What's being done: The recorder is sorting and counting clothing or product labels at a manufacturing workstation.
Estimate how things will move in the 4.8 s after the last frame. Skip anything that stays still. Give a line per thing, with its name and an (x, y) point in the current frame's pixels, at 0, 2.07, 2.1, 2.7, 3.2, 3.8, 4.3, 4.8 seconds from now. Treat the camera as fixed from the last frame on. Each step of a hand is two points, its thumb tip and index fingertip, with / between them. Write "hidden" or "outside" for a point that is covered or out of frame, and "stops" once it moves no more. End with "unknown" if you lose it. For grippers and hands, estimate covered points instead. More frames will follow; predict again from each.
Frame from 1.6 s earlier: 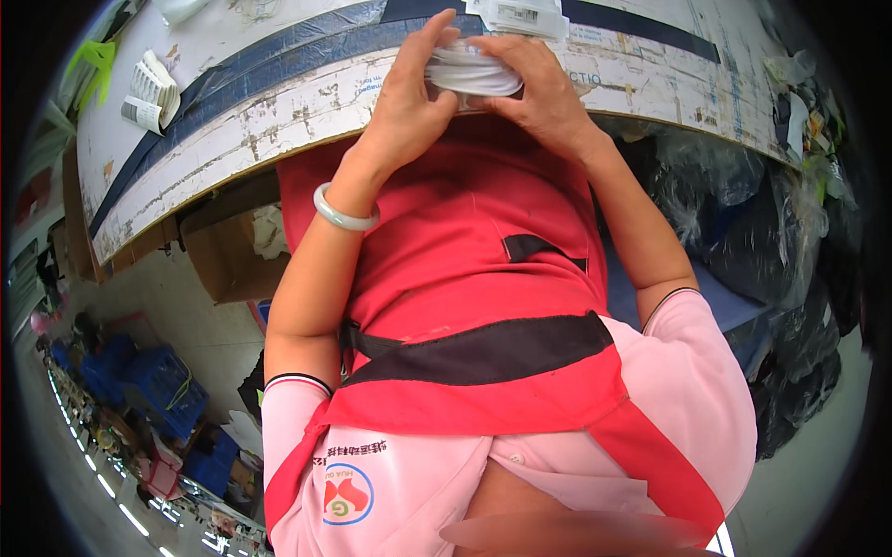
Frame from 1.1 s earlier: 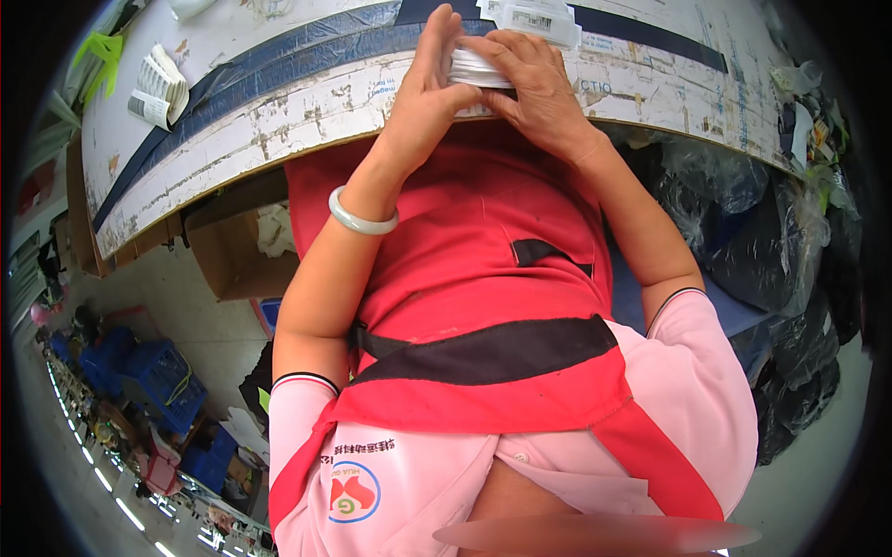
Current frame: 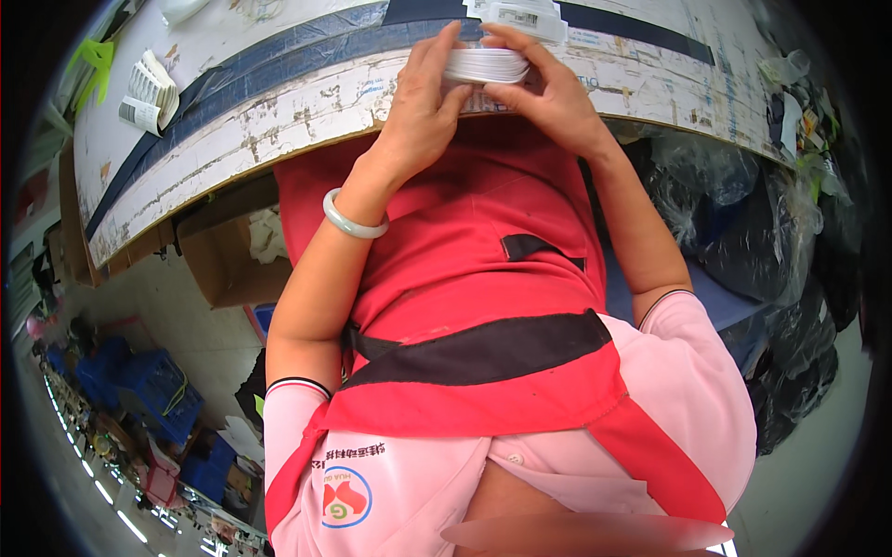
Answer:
stack of white labels: (484, 65) (496, 73) (495, 72) (483, 75) (497, 80) (410, 39) (374, 34) (363, 41)
thin rubber band: hidden hidden hidden hidden hidden outside outside (403, 23)
left hand: (464, 86)/(461, 25) (487, 99)/(488, 45) (486, 98)/(487, 45) (470, 93)/(473, 46) (479, 95)/(477, 74) (403, 51)/(419, 47) (346, 33)/(390, 26) (335, 48)/(382, 39)
right hand: (496, 90)/(489, 38) (575, 45)/(553, 15) (577, 45)/(556, 15) (499, 95)/(499, 56) (517, 106)/(499, 68) outside outside (420, 16)/(410, 33)

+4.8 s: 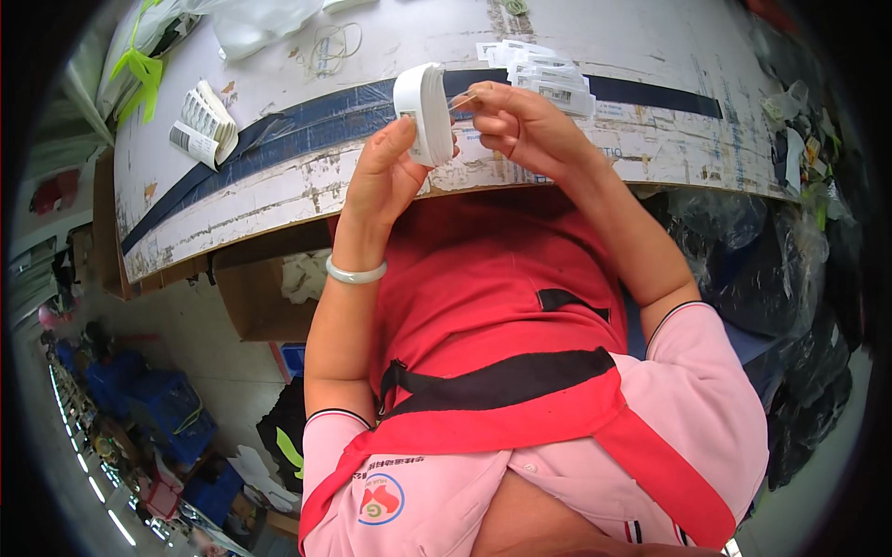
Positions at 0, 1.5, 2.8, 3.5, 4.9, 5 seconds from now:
stack of white labels: (425, 114) (413, 119) (400, 123) stops
stack of white labels: (544, 77) (544, 77) (535, 78) (539, 120) (551, 128) (551, 128)
left hand: (402, 119)/(441, 113) (407, 146)/(402, 105) (543, 97)/(526, 71) (536, 143)/(536, 85) (544, 146)/(550, 86) (548, 152)/(550, 92)
right hand: (475, 95)/(465, 109) (531, 140)/(522, 124) (543, 107)/(538, 73) (555, 146)/(548, 96) (621, 89)/(579, 66) (616, 79)/(576, 55)

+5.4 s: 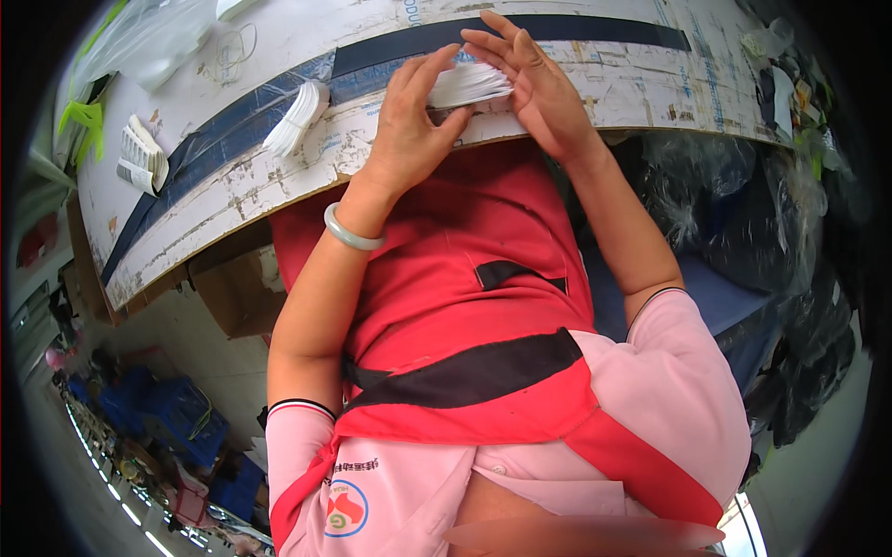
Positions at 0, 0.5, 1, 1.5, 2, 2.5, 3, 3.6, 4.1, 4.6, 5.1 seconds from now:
stack of white labels: (468, 86) (455, 91) (443, 94) (443, 92) (450, 89) (468, 90) (457, 83) (391, 100) (343, 164) (326, 178) (338, 175)
thin rubber band: hidden hidden hidden hidden hidden hidden outside hidden hidden (350, 179) (349, 166)
left hand: (465, 106)/(460, 48) (463, 109)/(440, 39) (441, 112)/(413, 34) (391, 74)/(381, 47) (442, 109)/(431, 64) (467, 115)/(462, 77) (467, 110)/(459, 77) (402, 122)/(408, 94) (348, 190)/(364, 153) (351, 176)/(345, 148) (360, 184)/(340, 147)
right hand: (528, 33)/(484, 20) (472, 104)/(459, 63) (456, 113)/(440, 75) (448, 112)/(440, 69) (475, 105)/(461, 63) (498, 53)/(473, 30) outside (416, 92)/(408, 87) (399, 138)/(399, 152) (377, 200)/(361, 190) (370, 182)/(351, 142)

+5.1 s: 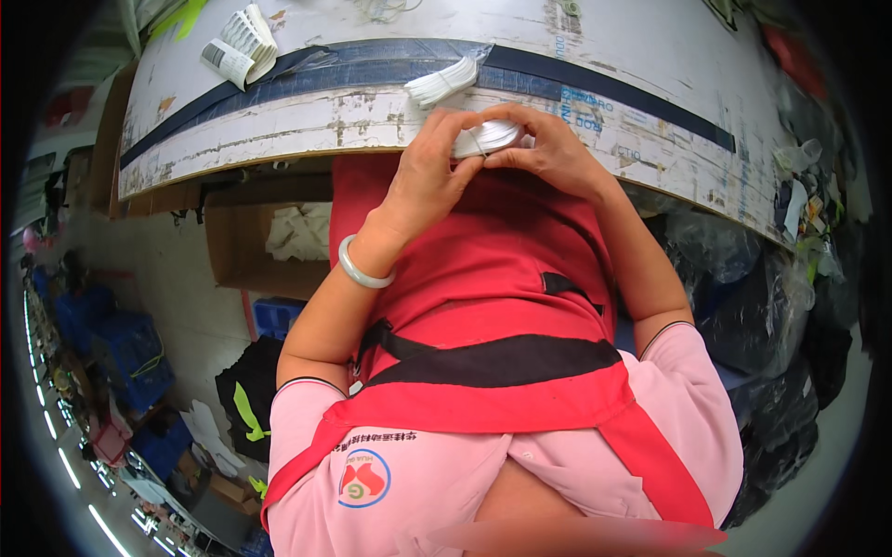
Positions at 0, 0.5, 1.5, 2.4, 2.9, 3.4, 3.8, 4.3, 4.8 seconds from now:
stack of white labels: (442, 82) (444, 82) (466, 82) (463, 80) (470, 91) (471, 88) (457, 100) (434, 122) (469, 151)
stack of white labels: (485, 138) (464, 112) (472, 107) (469, 98) (444, 88) (451, 91) (446, 115) (399, 113) (447, 151)
thin rubber band: (477, 139) (460, 112) hidden hidden hidden hidden hidden hidden hidden
thin rubber band: hidden hidden hidden (478, 8) (452, 43) (417, 98) (444, 127) (473, 161) (492, 172)
left hand: (478, 159)/(481, 119) (447, 110)/(432, 65) (480, 126)/(446, 66) (472, 116)/(445, 64) (435, 77)/(473, 93) (463, 135)/(439, 81) (449, 125)/(470, 122) (358, 111)/(446, 103) (460, 179)/(469, 151)
right hand: (490, 161)/(483, 122) (476, 129)/(472, 97) (471, 39)/(469, 32) outside (477, 72)/(469, 74) (437, 131)/(419, 111) (461, 148)/(458, 149) (494, 134)/(483, 147) (505, 131)/(489, 141)

